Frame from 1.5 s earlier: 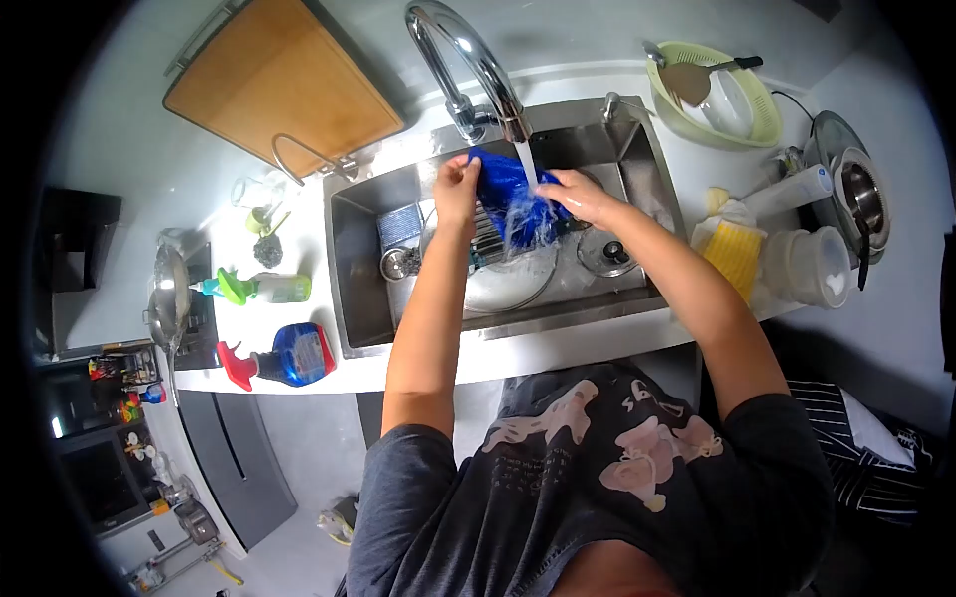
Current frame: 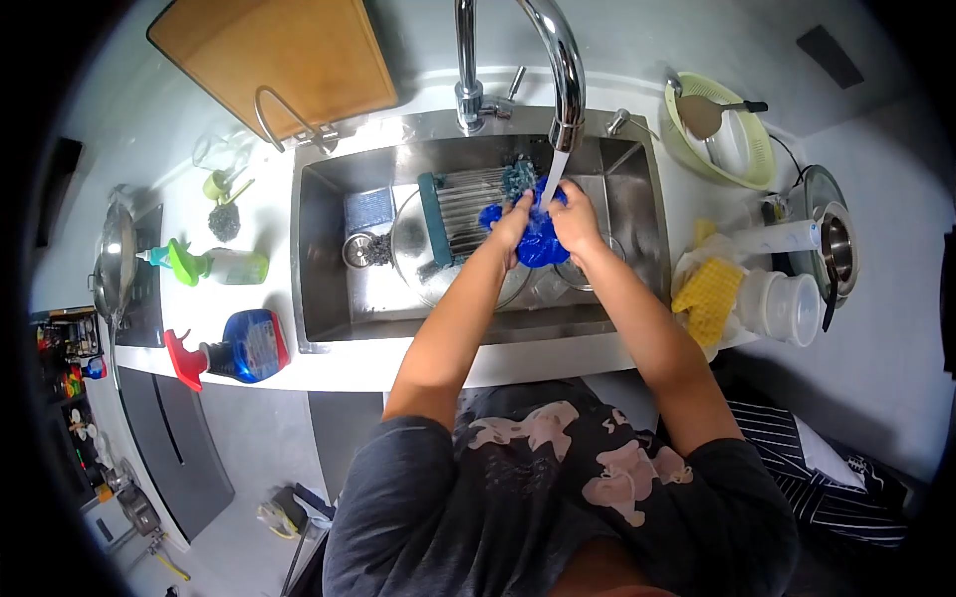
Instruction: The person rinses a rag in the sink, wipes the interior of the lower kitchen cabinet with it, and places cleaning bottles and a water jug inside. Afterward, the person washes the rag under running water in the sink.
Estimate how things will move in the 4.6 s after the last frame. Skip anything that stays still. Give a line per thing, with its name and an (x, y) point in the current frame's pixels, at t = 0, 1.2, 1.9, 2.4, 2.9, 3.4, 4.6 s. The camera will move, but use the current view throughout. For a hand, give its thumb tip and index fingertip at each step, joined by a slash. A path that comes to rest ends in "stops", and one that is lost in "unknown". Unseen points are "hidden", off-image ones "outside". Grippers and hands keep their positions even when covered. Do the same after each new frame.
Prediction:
blue rag: (536, 231) (538, 226) (550, 237) (539, 243) (535, 233) (544, 214) (528, 212)
left hand: (527, 190)/(524, 199) (526, 182)/(554, 195) (531, 188)/(547, 198) (526, 230)/(522, 210) (534, 219)/(534, 205) (517, 198)/(543, 210) (526, 192)/(549, 203)
right hand: (545, 200)/(543, 190) (525, 240)/(537, 225) (538, 187)/(545, 186) (539, 202)/(543, 197) (553, 221)/(557, 200) (551, 207)/(554, 204) (518, 216)/(539, 197)

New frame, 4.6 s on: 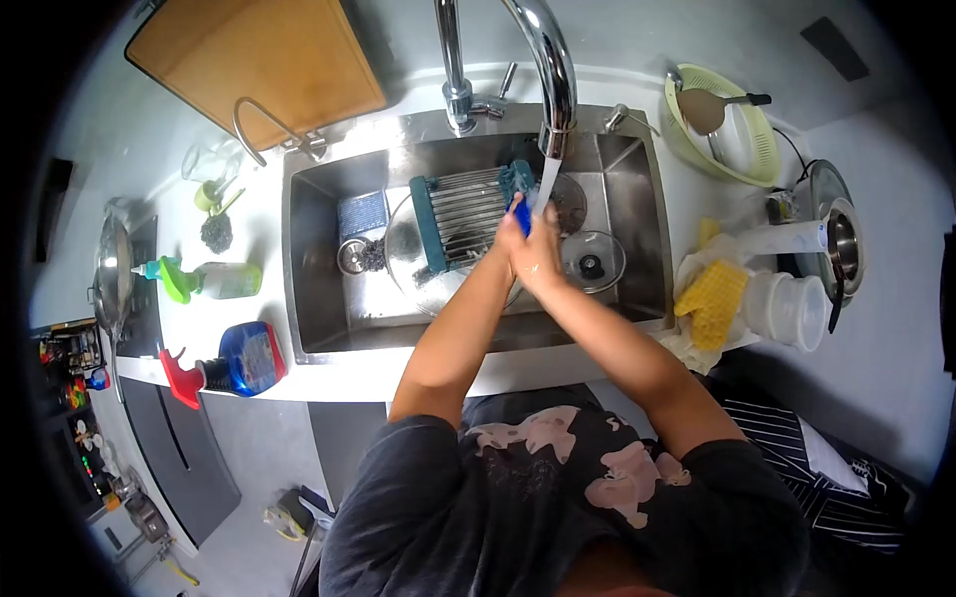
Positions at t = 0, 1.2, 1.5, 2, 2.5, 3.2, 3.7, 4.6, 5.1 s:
blue rag: (523, 216) (528, 233) (547, 222) (548, 231) (540, 219) (513, 234) (517, 222) (539, 239) (539, 221)
left hand: (520, 195)/(544, 205) (503, 181)/(505, 180) (508, 188)/(506, 167) (528, 207)/(534, 196) (503, 203)/(541, 211) (511, 192)/(537, 205) (517, 199)/(541, 205) (543, 215)/(539, 218) (509, 213)/(534, 218)
right hand: (511, 222)/(533, 200) (535, 204)/(536, 200) (542, 203)/(535, 209) (570, 225)/(578, 173) (543, 208)/(543, 197) (501, 242)/(519, 225) (506, 232)/(525, 209) (551, 227)/(554, 201) (548, 204)/(548, 191)

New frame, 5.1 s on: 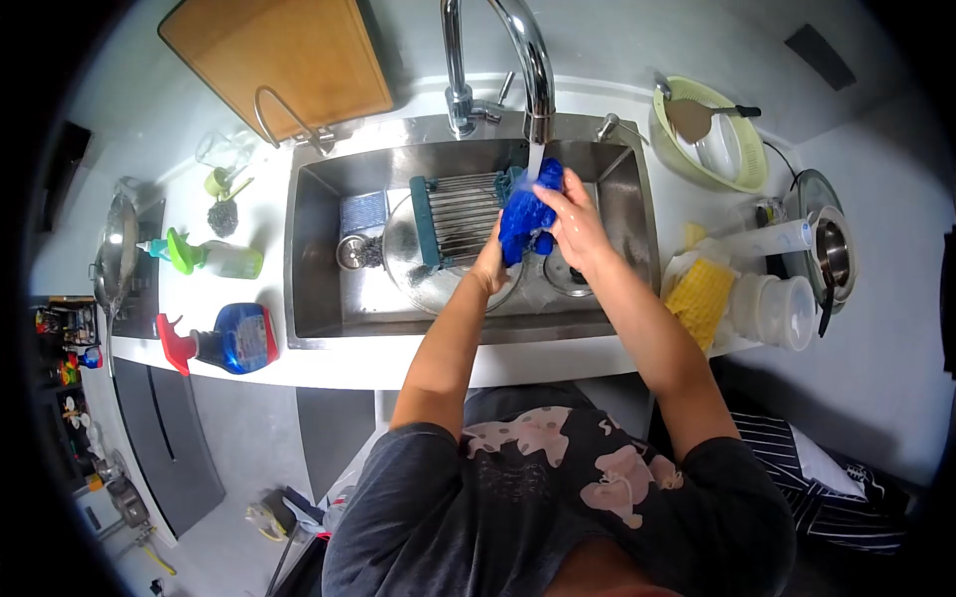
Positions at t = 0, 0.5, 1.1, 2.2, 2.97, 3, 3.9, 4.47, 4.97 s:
blue rag: (527, 213) (528, 233) (508, 217) (532, 204) (534, 200) (536, 201) (520, 230) (527, 230) (525, 192)
left hand: (500, 208)/(525, 216) (514, 198)/(536, 200) (506, 194)/(526, 204) (512, 228)/(509, 213) (505, 199)/(519, 196) (505, 197)/(527, 198) (518, 205)/(535, 212) (505, 124)/(511, 116) (508, 108)/(509, 88)
right hand: (535, 193)/(535, 182) (509, 192)/(522, 192) (500, 215)/(511, 207) (551, 172)/(542, 176) (542, 179)/(544, 170) (541, 185)/(544, 175) (518, 190)/(535, 190) (526, 209)/(524, 211) (551, 182)/(540, 180)

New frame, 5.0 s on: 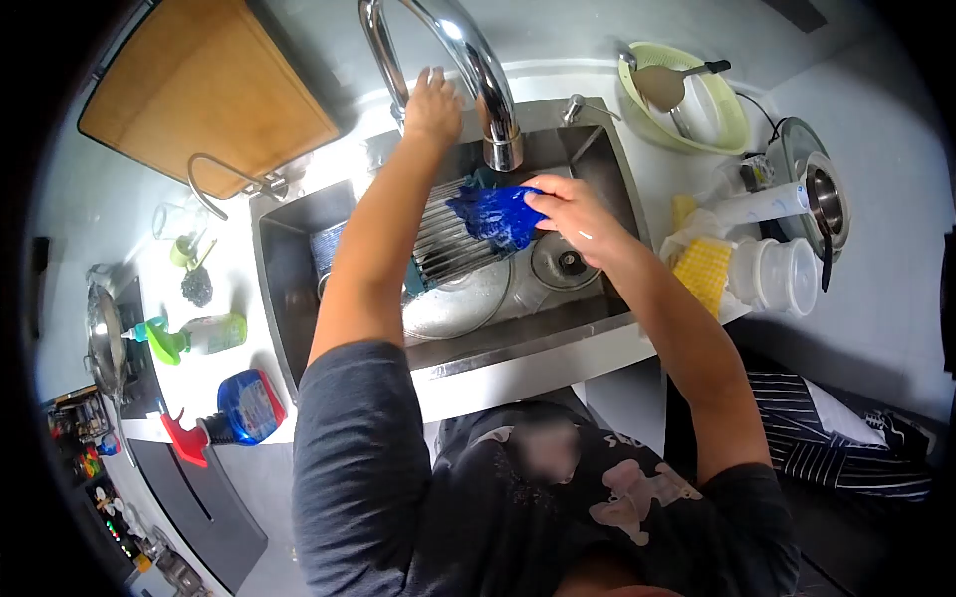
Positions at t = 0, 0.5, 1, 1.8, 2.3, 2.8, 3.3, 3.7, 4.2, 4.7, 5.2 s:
blue rag: (499, 213) (531, 237) (525, 257) (531, 250) (566, 252) (534, 240) (535, 235) (543, 230) (541, 327) (440, 503) (428, 430)
left hand: (461, 112)/(459, 89) (508, 261)/(513, 219) (501, 263)/(484, 221) (524, 276)/(516, 256) (536, 281)/(571, 228) (522, 244)/(535, 216) (541, 248)/(531, 224) (552, 255)/(537, 216) (504, 397)/(486, 365) (434, 510)/(421, 499) (417, 440)/(413, 436)
right hand: (525, 198)/(512, 195) (579, 200)/(558, 208) (547, 263)/(513, 268) (539, 264)/(538, 236) (568, 277)/(564, 261) (546, 274)/(547, 244) (556, 241)/(546, 224) (562, 238)/(554, 215) (541, 352)/(560, 317) (450, 506)/(446, 485) (431, 418)/(431, 410)

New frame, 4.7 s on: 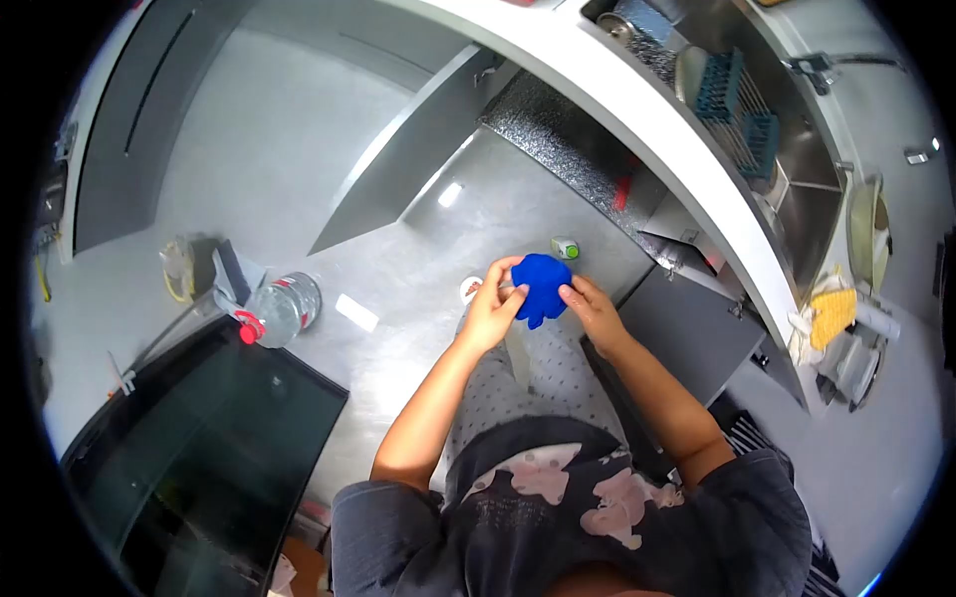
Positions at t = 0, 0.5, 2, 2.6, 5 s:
blue rag: (541, 287) (536, 212) (558, 84) (535, 95) (557, 53)
left hand: (525, 289)/(520, 260) (508, 212)/(509, 204) (505, 144)/(504, 125) (475, 224)/(480, 205) (540, 128)/(539, 113)
right hand: (557, 300)/(559, 274) (559, 203)/(561, 199) (532, 71)/(540, 64) (523, 89)/(529, 80) (563, 45)/(568, 40)

